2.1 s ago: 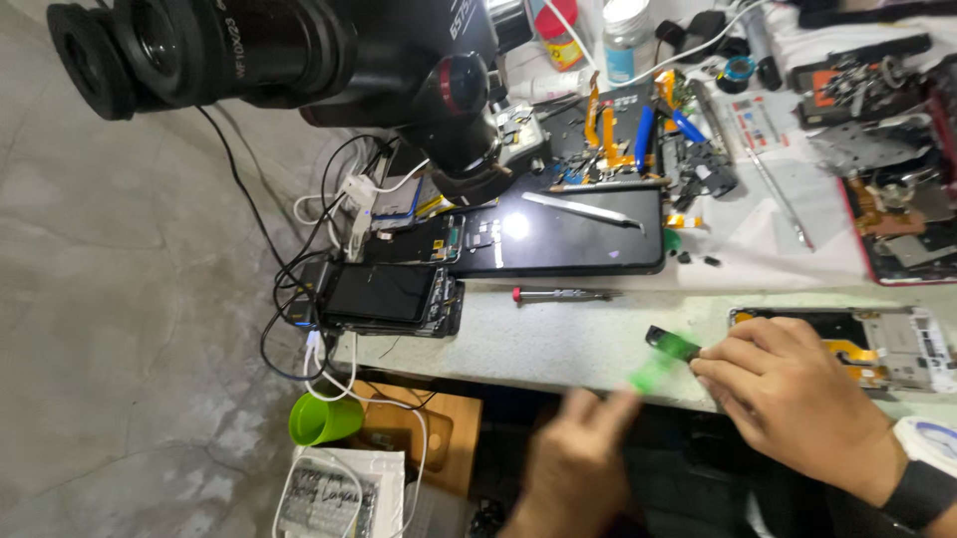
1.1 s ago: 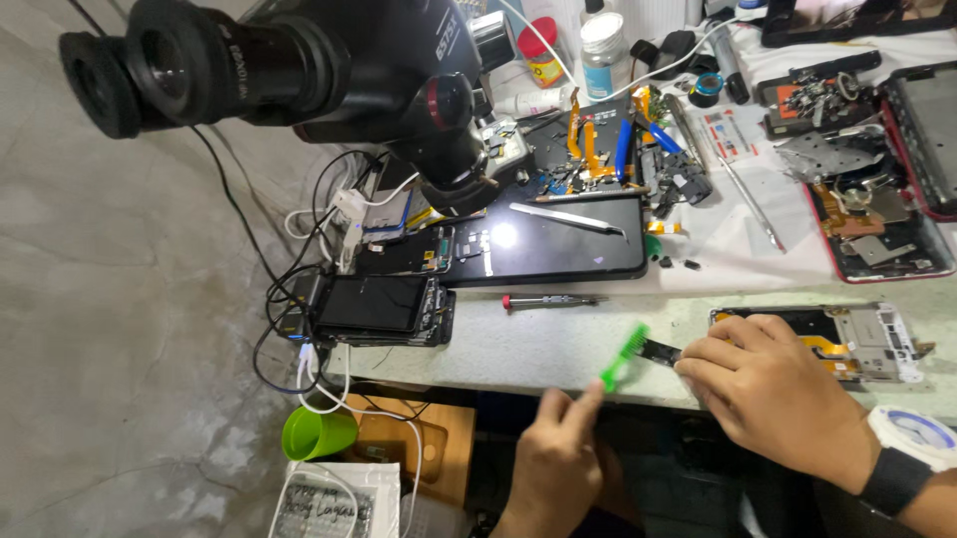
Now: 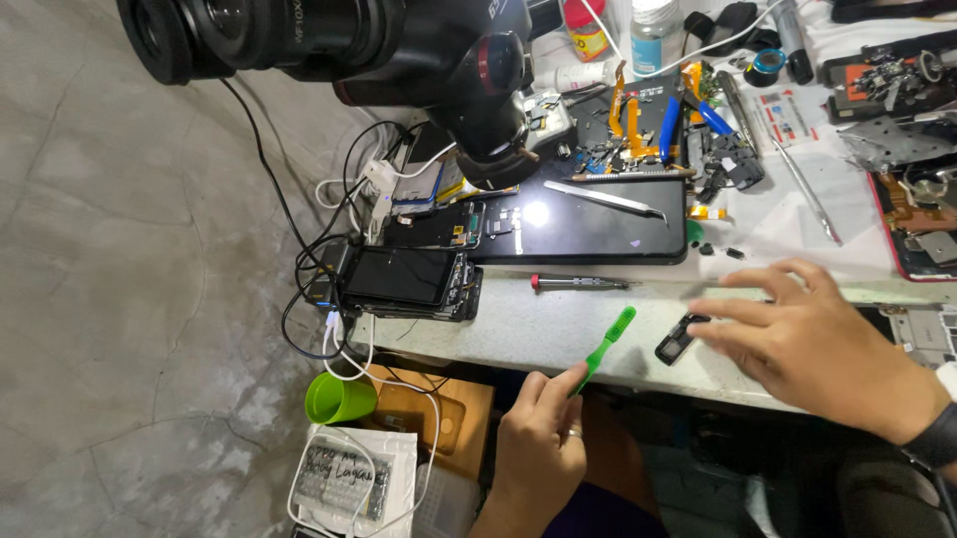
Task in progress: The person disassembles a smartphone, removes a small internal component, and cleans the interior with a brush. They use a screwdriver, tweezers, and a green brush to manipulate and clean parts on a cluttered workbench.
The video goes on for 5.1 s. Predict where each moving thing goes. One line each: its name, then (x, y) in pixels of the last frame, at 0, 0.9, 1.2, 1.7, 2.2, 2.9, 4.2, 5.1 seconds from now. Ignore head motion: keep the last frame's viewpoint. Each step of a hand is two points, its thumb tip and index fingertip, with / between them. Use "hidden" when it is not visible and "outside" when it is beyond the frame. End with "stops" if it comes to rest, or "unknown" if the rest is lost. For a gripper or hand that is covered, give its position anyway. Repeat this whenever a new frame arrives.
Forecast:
green toothbrush: (597, 357) (630, 358) (628, 357) (658, 366) (644, 370) (597, 359) (612, 345) (665, 365)
left hand: (573, 407)/(583, 365) (605, 397)/(619, 361) (601, 392)/(618, 359) (634, 398)/(647, 376) (615, 406)/(631, 377) (580, 397)/(588, 366) (597, 387)/(599, 359) (644, 400)/(652, 376)
right hand: (717, 353)/(698, 329) (704, 387)/(704, 364) (704, 396)/(696, 360) (703, 399)/(694, 355) (700, 393)/(695, 361) (700, 390)/(694, 358) (702, 394)/(692, 363) (707, 417)/(698, 358)

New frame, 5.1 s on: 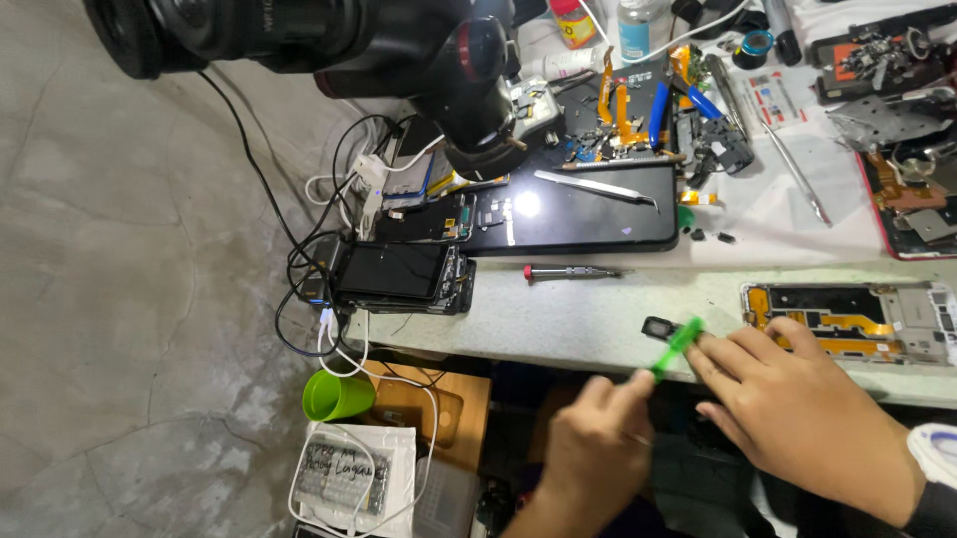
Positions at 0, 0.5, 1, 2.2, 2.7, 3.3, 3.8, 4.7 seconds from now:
green toothbrush: (661, 363) (604, 339) (622, 297) (638, 300) (627, 284) (648, 349) (635, 307) (632, 344)
small black speaker module: (667, 332) (671, 333) (680, 368) (602, 223) stops
opened phone frame with orange flex cables: (849, 321) (849, 321) (849, 321) (852, 331) (774, 342) (757, 341) stops
left hand: (640, 399)/(648, 374) (588, 367)/(593, 334) (592, 315)/(606, 300) (593, 322)/(620, 298) (579, 311)/(614, 280) (604, 370)/(634, 351) (596, 338)/(625, 309) (598, 360)/(616, 344)
right hand: (705, 414)/(694, 355) (705, 404)/(693, 352) (723, 399)/(704, 380) (826, 340)/(833, 278) (774, 386)/(750, 311) (742, 384)/(733, 308) (753, 388)/(736, 311) (743, 386)/(719, 294)

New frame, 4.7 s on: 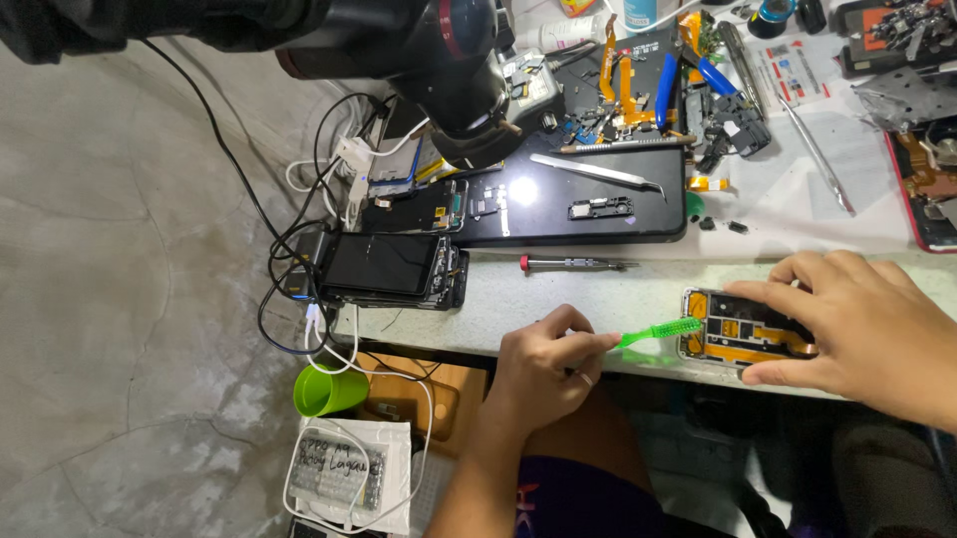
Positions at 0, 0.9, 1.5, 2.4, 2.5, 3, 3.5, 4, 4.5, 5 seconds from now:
green toothbrush: (634, 338) (631, 339) (635, 328) (632, 318) stops
right hand: (752, 379)/(728, 280) (730, 304)/(710, 292) (864, 258)/(838, 251) (861, 321)/(830, 300) (863, 322)/(828, 299) (854, 305)/(852, 292) (846, 321)/(836, 296) (852, 311)/(864, 309) (852, 305)/(866, 303) (869, 312)/(876, 306)

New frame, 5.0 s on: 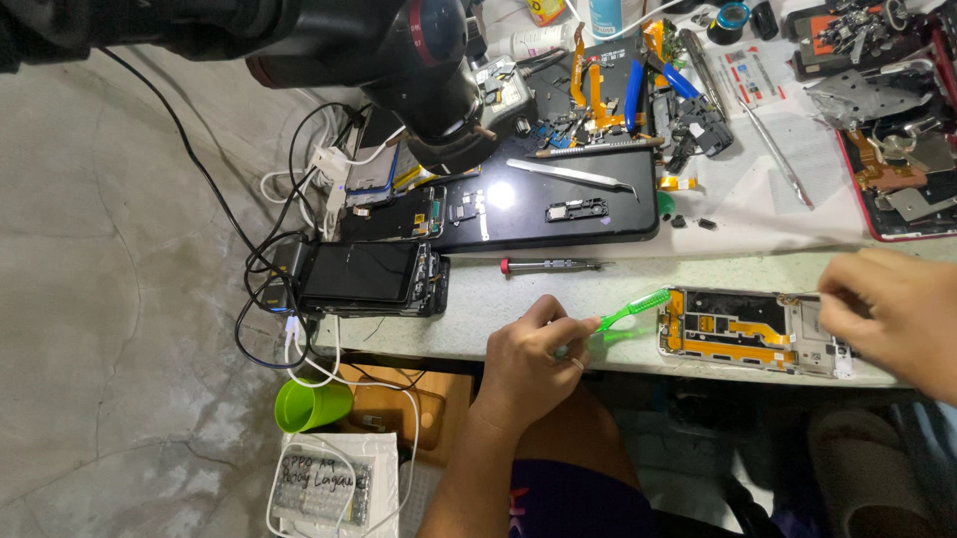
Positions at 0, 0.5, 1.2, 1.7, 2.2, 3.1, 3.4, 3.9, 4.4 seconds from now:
green toothbrush: (610, 320) (613, 316) (615, 319) (617, 344) (607, 374) (617, 370) (621, 330) (601, 342) (548, 306)
opened phone frame with orange flex cables: (754, 330) (754, 330) (743, 325) (735, 322) (736, 324) (741, 327) (743, 326) (738, 332) (730, 325)
left hand: (583, 339)/(596, 328) (582, 344)/(596, 327) (585, 339)/(599, 324) (593, 363)/(604, 350) (575, 388)/(590, 376) (582, 377)/(592, 372) (585, 345)/(597, 346) (582, 350)/(598, 342) (527, 306)/(546, 287)
right hand: (829, 304)/(835, 298) (857, 295)/(860, 289) (705, 370)/(689, 324) (702, 367)/(692, 328) (706, 369)/(696, 332) (705, 371)/(699, 333) (708, 371)/(702, 334) (708, 371)/(701, 335) (707, 361)/(700, 325)

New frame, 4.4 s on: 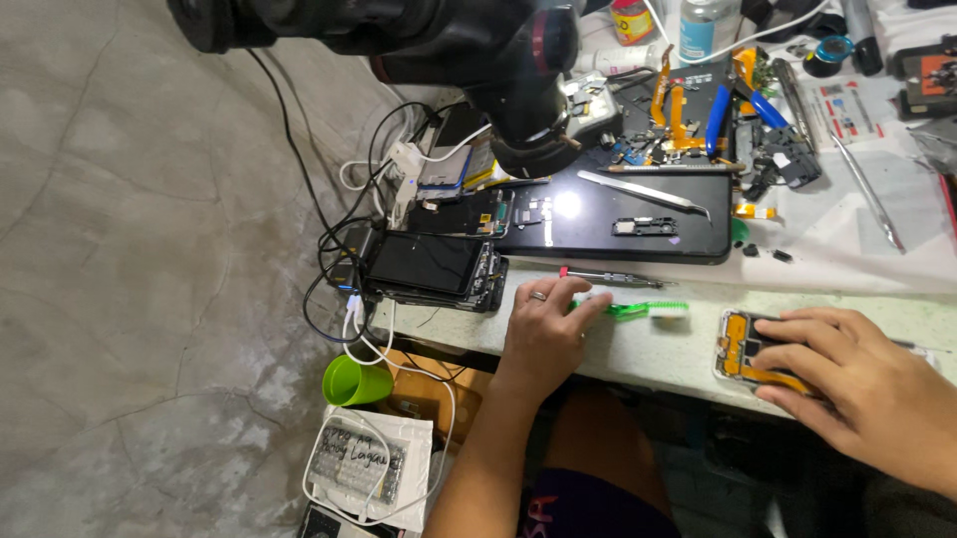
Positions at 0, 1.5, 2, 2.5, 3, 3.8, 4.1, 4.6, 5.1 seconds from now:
opened phone frame with orange flex cables: (797, 359) (818, 358) (822, 356) (818, 353) stops
curved metal tweezers: (643, 191) (688, 196) (763, 162) (745, 325) (701, 322) (720, 350) (699, 339) (676, 332) (613, 271)
left hand: (586, 312)/(608, 297) (665, 190)/(663, 191) (741, 167)/(733, 165) (712, 325)/(735, 311) (677, 322)/(690, 314) (694, 353)/(705, 344) (666, 344)/(681, 335) (657, 338)/(666, 325) (607, 281)/(611, 272)
right hand: (767, 392)/(764, 355) (757, 398)/(755, 357) (762, 393)/(760, 352) (774, 388)/(770, 339) (791, 377)/(792, 353) (784, 373)/(782, 343) (782, 392)/(776, 346) stops

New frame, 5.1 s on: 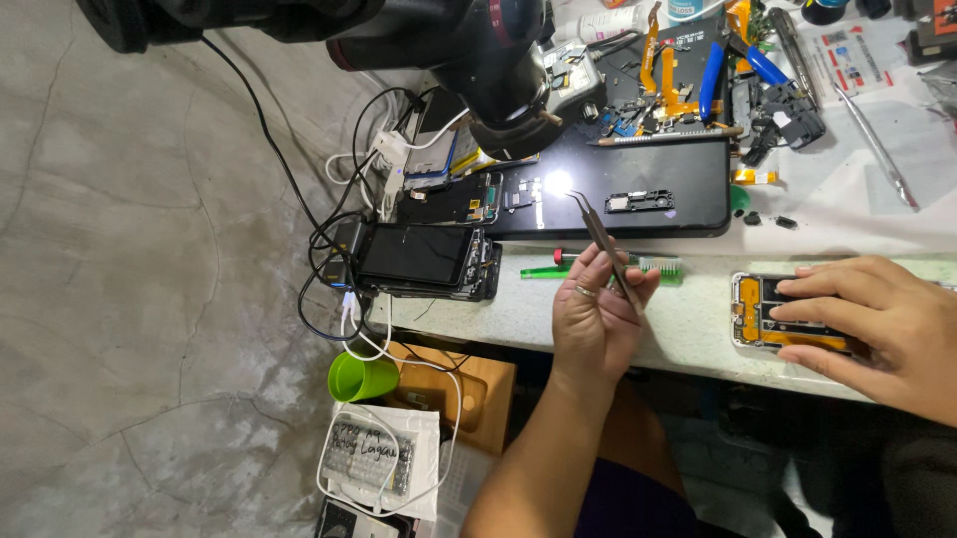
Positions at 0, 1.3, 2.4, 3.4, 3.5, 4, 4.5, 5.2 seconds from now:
opened phone frame with orange flex cables: (819, 317) (862, 309) (862, 309) (862, 309) (862, 309) (833, 308) stops
curved metal tweezers: (607, 247) (643, 273) (640, 268) (654, 271) (655, 285) (647, 299) (691, 310) (685, 306)
left hand: (601, 258)/(605, 248) (630, 270)/(637, 257) (625, 266)/(630, 252) (644, 268)/(650, 258) (645, 276)/(648, 265) (655, 307)/(655, 292) (664, 319)/(681, 305) (654, 318)/(688, 302)
right hand: (790, 355)/(782, 310) (685, 316)/(690, 311) (676, 300)/(673, 282) outside (955, 129)/outside (799, 367)/(789, 298) (804, 360)/(791, 302) (801, 357)/(788, 302)

